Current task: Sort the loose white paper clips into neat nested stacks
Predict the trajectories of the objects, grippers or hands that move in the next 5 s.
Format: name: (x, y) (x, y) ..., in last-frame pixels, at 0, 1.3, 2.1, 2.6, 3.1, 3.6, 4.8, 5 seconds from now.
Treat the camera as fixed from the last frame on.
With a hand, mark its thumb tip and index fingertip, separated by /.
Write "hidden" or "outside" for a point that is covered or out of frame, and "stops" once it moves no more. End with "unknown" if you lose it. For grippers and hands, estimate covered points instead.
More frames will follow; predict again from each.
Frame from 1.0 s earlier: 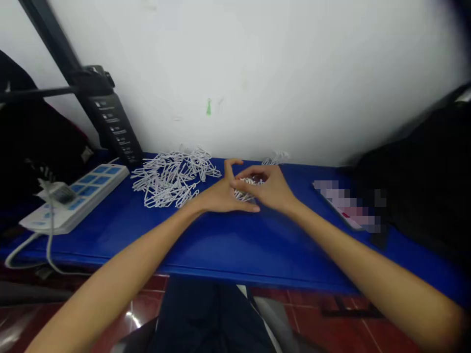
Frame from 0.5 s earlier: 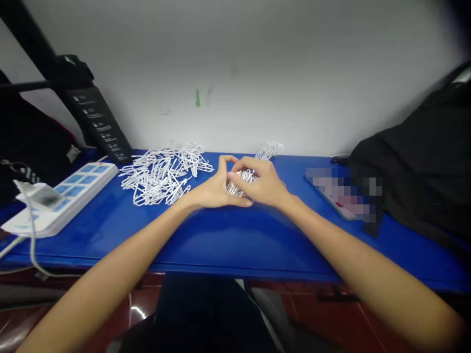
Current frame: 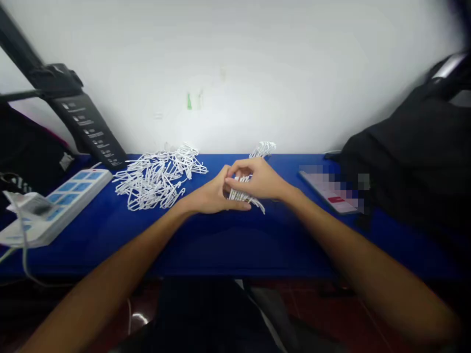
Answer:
nested stack of white clips: (242, 192) (235, 184) (231, 187) (232, 186) (233, 187) (234, 185) (227, 147) (227, 149)
left hand: (250, 208)/(244, 177) (233, 204)/(233, 171) (225, 205)/(225, 181) (228, 207)/(226, 180) (228, 205)/(229, 180) (234, 204)/(226, 192) (212, 173)/(210, 155) (213, 175)/(213, 159)
right hand: (226, 182)/(228, 181) (238, 200)/(242, 190) (234, 202)/(235, 192) (228, 202)/(232, 192) (231, 203)/(235, 195) (230, 202)/(236, 194) (227, 153)/(226, 138) (230, 150)/(227, 142)

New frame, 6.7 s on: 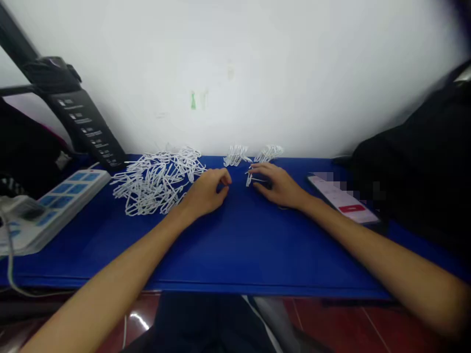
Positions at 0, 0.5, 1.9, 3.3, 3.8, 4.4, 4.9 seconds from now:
white hooked clip stack: (250, 176) (248, 177) (250, 176) (242, 189) (243, 187) (243, 187) (250, 183)
pair of white clips: hidden hidden (228, 187) (239, 194) hidden hidden hidden
small bunch of white clips: hidden hidden hidden hidden hidden (197, 202) (222, 198)
left hand: (226, 187)/(230, 185) (183, 131)/(189, 162) (233, 178)/(229, 179) (240, 191)/(240, 191) (207, 187)/(207, 181) (194, 200)/(191, 203) (220, 204)/(223, 197)
right hand: (257, 183)/(248, 173) (250, 180)/(244, 169) (252, 186)/(248, 173) (244, 196)/(238, 202) (247, 192)/(245, 200) (247, 192)/(247, 200) (253, 189)/(253, 196)

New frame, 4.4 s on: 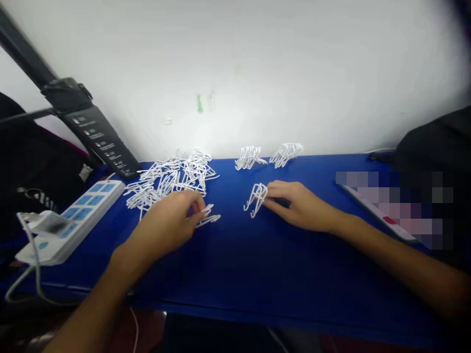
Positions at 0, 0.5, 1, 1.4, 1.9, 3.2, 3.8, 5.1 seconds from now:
white hooked clip stack: (257, 198) (264, 193) (267, 191) (267, 192) (267, 193) (266, 197) (274, 199) (276, 195)
small bunch of white clips: (207, 215) (234, 208) (230, 194) (221, 197) (226, 198) (231, 195) hidden hidden
left hand: (203, 212)/(201, 215) (232, 216)/(235, 207) (228, 193)/(230, 192) (223, 186)/(233, 187) (237, 202)/(228, 186) (242, 206)/(236, 189) (291, 218)/(268, 200) (278, 209)/(278, 185)
right hand: (263, 201)/(263, 209) (270, 197)/(269, 205) (274, 195)/(277, 204) (275, 196)/(275, 204) (274, 196)/(277, 206) (272, 200)/(271, 205) (279, 202)/(278, 212) (278, 203)/(277, 212)

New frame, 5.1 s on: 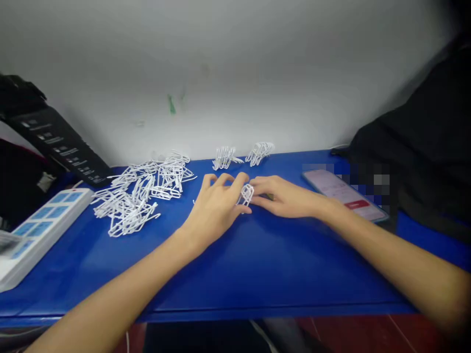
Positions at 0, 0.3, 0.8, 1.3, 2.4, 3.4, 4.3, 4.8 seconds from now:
white hooked clip stack: (247, 194) (244, 196) (241, 197) (240, 199) stops
small bunch of white clips: hidden (206, 196) (203, 200) (220, 202) (226, 207) hidden hidden hidden
small bunch of white clips: hidden hidden hidden hidden hidden hidden (138, 143) (149, 162)
left hand: (249, 208)/(247, 185) (221, 219)/(220, 183) (209, 216)/(207, 204) (225, 219)/(225, 201) (238, 217)/(235, 208) (171, 195)/(170, 193) (141, 144)/(134, 148) (147, 168)/(150, 168)
right hand: (249, 202)/(249, 211) (249, 207)/(246, 206) (242, 207)/(236, 194) (239, 210)/(236, 194) (233, 218)/(229, 199) (231, 208)/(230, 199) stops

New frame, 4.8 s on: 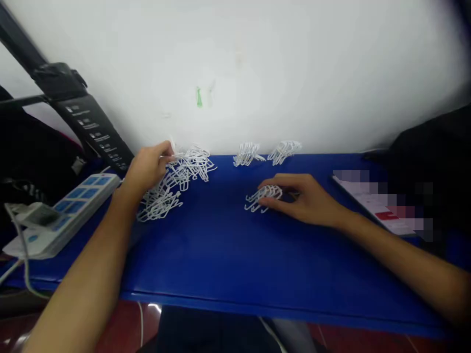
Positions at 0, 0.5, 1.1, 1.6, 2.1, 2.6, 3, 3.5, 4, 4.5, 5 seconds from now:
small bunch of white clips: (174, 151) (210, 156) (225, 188) (223, 184) (227, 182) (233, 192) (241, 194) (248, 196) hidden hidden hidden
left hand: (172, 157)/(174, 158) (208, 149)/(205, 154) (227, 179)/(229, 185) (224, 174)/(222, 184) (234, 191)/(231, 185) (240, 205)/(240, 194) (249, 206)/(247, 194) (260, 209)/(260, 189) (265, 211)/(263, 194) (264, 206)/(260, 197) (263, 206)/(262, 193)
right hand: (261, 201)/(258, 194) (262, 199)/(260, 193) (265, 198)/(261, 189) (266, 197)/(262, 188) (265, 198)/(261, 187) (269, 209)/(258, 185) (264, 211)/(256, 182) (256, 212)/(252, 185) (256, 213)/(252, 181) (258, 211)/(253, 180) (259, 210)/(252, 179)

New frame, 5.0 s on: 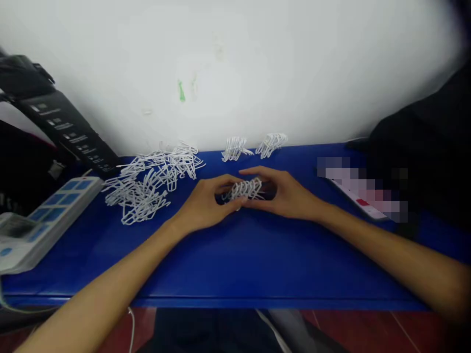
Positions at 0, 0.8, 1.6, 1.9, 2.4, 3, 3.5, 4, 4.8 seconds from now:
few white hooked clips: hidden hidden hidden hidden hidden hidden hidden (174, 148) (204, 148)
left hand: (249, 201)/(248, 188) (252, 207)/(249, 189) (252, 213)/(251, 185) (253, 213)/(253, 186) (256, 199)/(257, 181) (187, 157)/(189, 148) (190, 174)/(194, 153) (174, 140)/(175, 133) (192, 135)/(197, 140)
right hand: (246, 205)/(239, 175) (243, 207)/(236, 179) (240, 206)/(233, 179) (238, 211)/(231, 179) (237, 205)/(234, 172) (240, 204)/(236, 166) (239, 204)/(239, 159) (237, 204)/(237, 160) (237, 182)/(253, 143)

